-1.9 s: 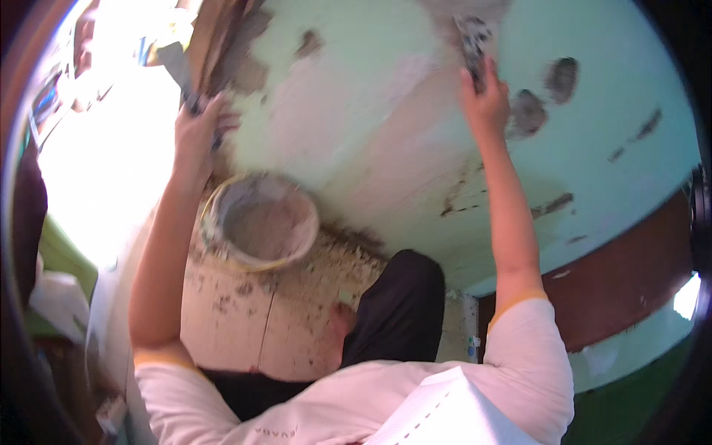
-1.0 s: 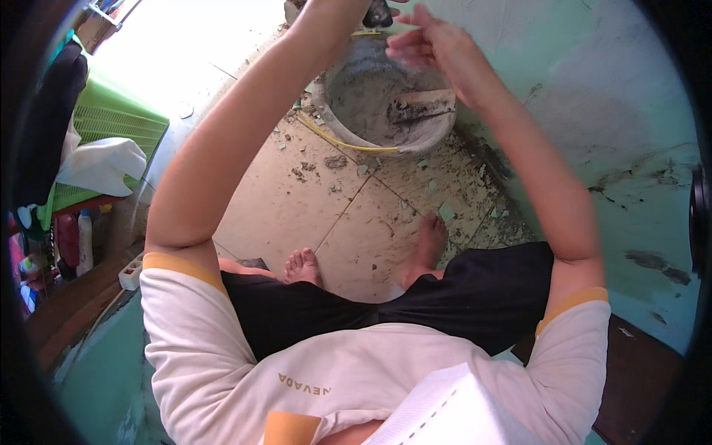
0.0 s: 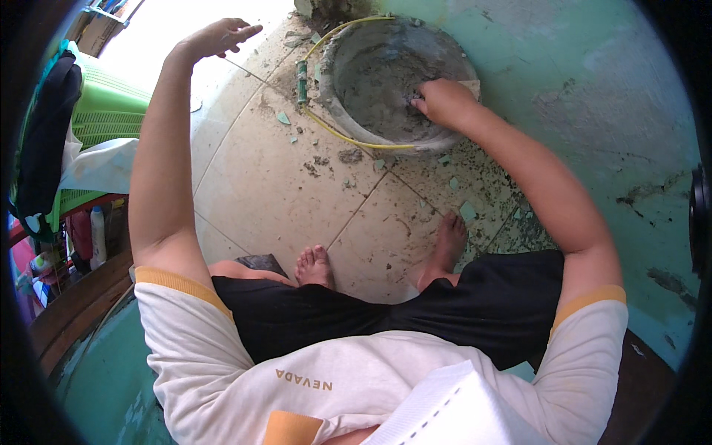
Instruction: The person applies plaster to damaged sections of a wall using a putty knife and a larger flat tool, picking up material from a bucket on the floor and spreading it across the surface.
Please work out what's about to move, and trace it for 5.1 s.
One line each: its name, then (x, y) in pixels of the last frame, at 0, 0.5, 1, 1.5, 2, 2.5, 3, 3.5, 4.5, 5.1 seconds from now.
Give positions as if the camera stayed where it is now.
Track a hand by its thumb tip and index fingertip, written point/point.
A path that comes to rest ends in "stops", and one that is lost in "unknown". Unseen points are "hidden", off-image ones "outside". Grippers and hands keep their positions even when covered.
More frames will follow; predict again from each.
putty knife with dark handle: (412, 98) (398, 103) (392, 97) (479, 3) hidden hidden hidden hidden (412, 112) (413, 120)
left hand: (262, 30)/(246, 29) (247, 42)/(235, 43) (248, 47)/(235, 51) (270, 34)/(258, 45) (273, 50)/(260, 59) (282, 47)/(266, 56) (278, 50)/(263, 62) (280, 42)/(267, 52) (321, 47)/(313, 54) (319, 55)/(313, 76)
right hand: (417, 105)/(427, 103) (399, 103)/(412, 104) (406, 96)/(415, 103) (523, 28)/(515, 36) unknown

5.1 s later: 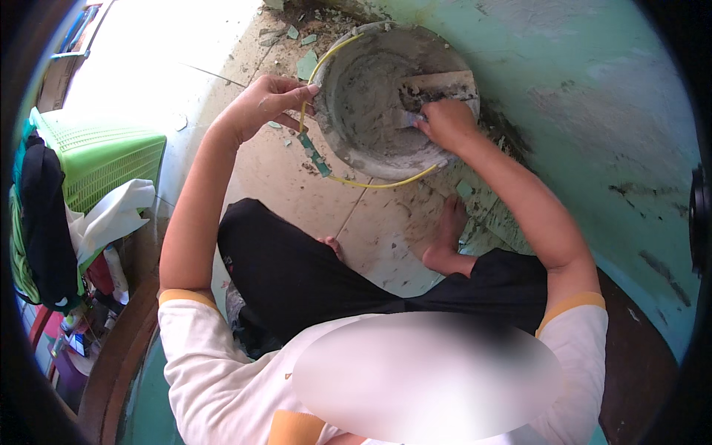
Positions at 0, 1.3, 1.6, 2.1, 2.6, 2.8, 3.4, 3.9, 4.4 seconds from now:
putty knife with dark handle: (414, 119) (408, 127) (415, 135) (421, 143) (407, 144) (407, 146) (394, 131) (407, 122) (460, 127)
plaster bucket with yellow handle: (394, 101) (401, 114) (408, 120) (406, 119) (407, 120) (409, 122) (414, 128) (420, 151) (420, 151)
left hand: (317, 86)/(314, 98) (328, 128)/(331, 136) (341, 156)/(344, 158) (342, 117)/(325, 123) (357, 88)/(325, 107) (357, 90)/(322, 108) (363, 87)/(327, 121) (358, 73)/(336, 103) (305, 71)/(297, 93)
right hand: (418, 125)/(431, 123) (415, 130)/(425, 121) (423, 139)/(431, 130) (429, 145)/(440, 135) (414, 146)/(426, 140) (414, 151)/(426, 145) (403, 135)/(409, 126) (427, 128)/(426, 121) (477, 162)/(479, 136)

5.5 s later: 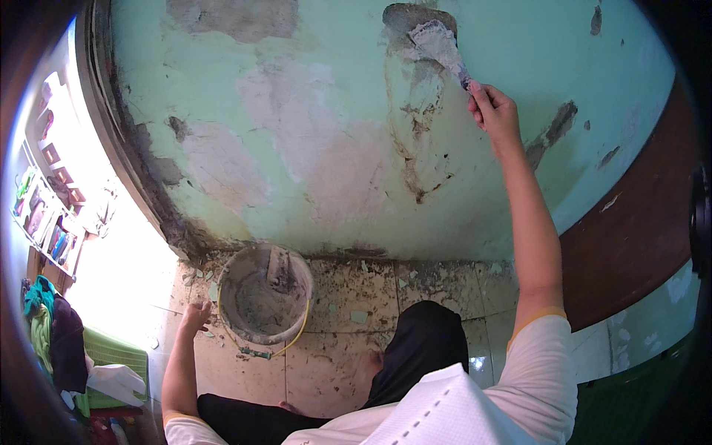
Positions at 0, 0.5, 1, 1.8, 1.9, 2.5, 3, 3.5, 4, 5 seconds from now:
putty knife with dark handle: (456, 67) (468, 70) (511, 97) (367, 255) (360, 264) (281, 294) (275, 298) (271, 308) (273, 301) (403, 123)
large flat rectangular trowel: (279, 269) (279, 269) (279, 269) (283, 271) (283, 273) (222, 269) (231, 281) (240, 278) (222, 273) (294, 175)
left hand: (210, 302)/(209, 314) (206, 298)/(209, 310) (238, 279)/(233, 281) (284, 253)/(287, 246) (282, 256)/(285, 249) (200, 247)/(195, 245) (199, 283)/(198, 283) (207, 281)/(207, 284) (185, 281)/(187, 282) (231, 177)/(241, 174)
right hand: (473, 86)/(470, 100) (485, 90)/(484, 106) (514, 103)/(506, 104) (386, 256)/(391, 259) (377, 261)/(383, 263) (284, 294)/(289, 290) (279, 297)/(285, 294) (272, 306)/(278, 301) (280, 294)/(286, 295) (428, 153)/(422, 150)

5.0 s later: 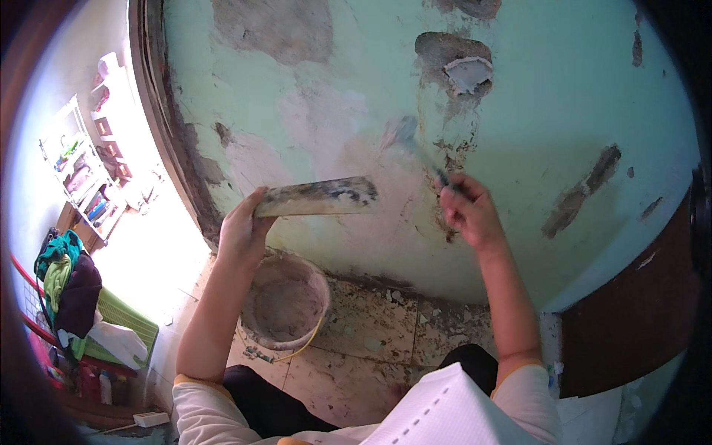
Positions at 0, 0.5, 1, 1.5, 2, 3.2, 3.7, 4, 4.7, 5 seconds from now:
putty knife with dark handle: (423, 159) (486, 86) (499, 91) (507, 85) (528, 101) (500, 102) (499, 67) (528, 80) (495, 79) (518, 64)
large flat rectangular trowel: (316, 197) (401, 116) (424, 99) (425, 97) (429, 97) (431, 99) (433, 99) (432, 92) stops
left hand: (257, 189)/(268, 188) (339, 73)/(339, 79) (360, 55)/(359, 66) (363, 53)/(362, 64) (365, 55)/(366, 64) (369, 57)/(369, 65) (369, 58)/(369, 64) (365, 58)/(365, 58) (358, 59)/(364, 65) (358, 60)/(366, 64)
right hand: (444, 191)/(440, 189) (510, 112)/(501, 126) (524, 112)/(521, 129) (537, 106)/(531, 118) (555, 122)/(550, 132) (537, 135)/(524, 111) (535, 98)/(523, 75) (558, 112)/(549, 89) (537, 104)/(523, 82) (551, 91)/(538, 70)

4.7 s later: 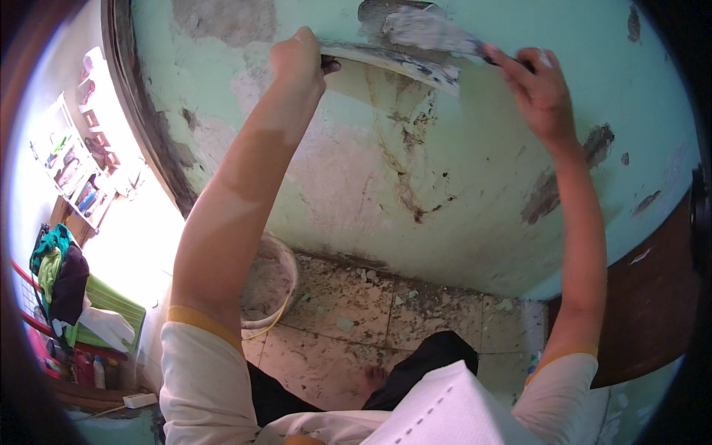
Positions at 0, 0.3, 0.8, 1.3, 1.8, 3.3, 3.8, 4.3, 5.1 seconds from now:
putty knife with dark handle: (463, 44) (491, 28) (506, 59) (508, 42) (490, 22) (273, 293) (262, 297) (260, 289) (406, 87)
large flat rectangular trowel: (389, 62) (391, 62) (394, 64) (395, 65) (385, 64) hidden hidden hidden (203, 165)
right hand: (515, 73)/(495, 47) (533, 60)/(515, 34) (545, 90)/(531, 64) (545, 75)/(529, 49) (532, 58)/(514, 30) (276, 284)/(284, 285) (262, 290)/(272, 292) (269, 276)/(274, 281) (425, 123)/(421, 116)

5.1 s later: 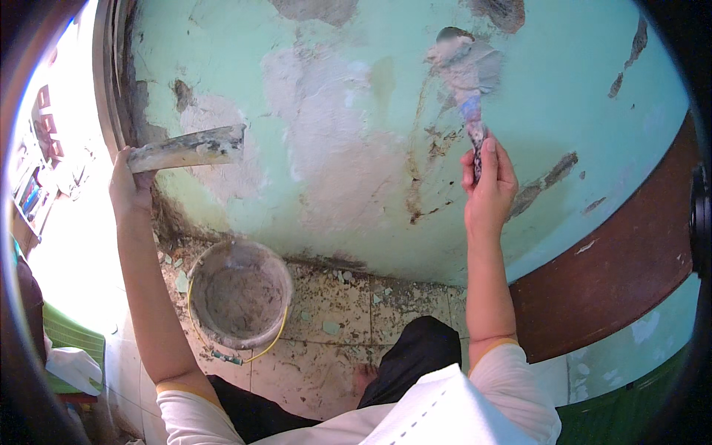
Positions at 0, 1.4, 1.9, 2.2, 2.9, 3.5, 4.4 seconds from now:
putty knife with dark handle: (471, 109) (498, 90) (488, 103) (502, 107) (502, 81) (490, 63) (492, 71)
large flat rectangular trowel: (186, 149) (202, 160) (209, 162) (208, 164) (214, 168) (220, 169) (349, 166)
left hand: (131, 146)/(136, 148) (144, 144)/(149, 145) (153, 143)/(160, 143) (153, 146)/(160, 146) (159, 146)/(166, 146) (166, 146)/(172, 148) (286, 113)/(293, 117)
right hand: (486, 144)/(474, 136) (500, 123)/(503, 103) (489, 140)/(494, 122) (504, 146)/(508, 127) (521, 119)/(519, 97) (518, 100)/(510, 78) (514, 109)/(508, 87)

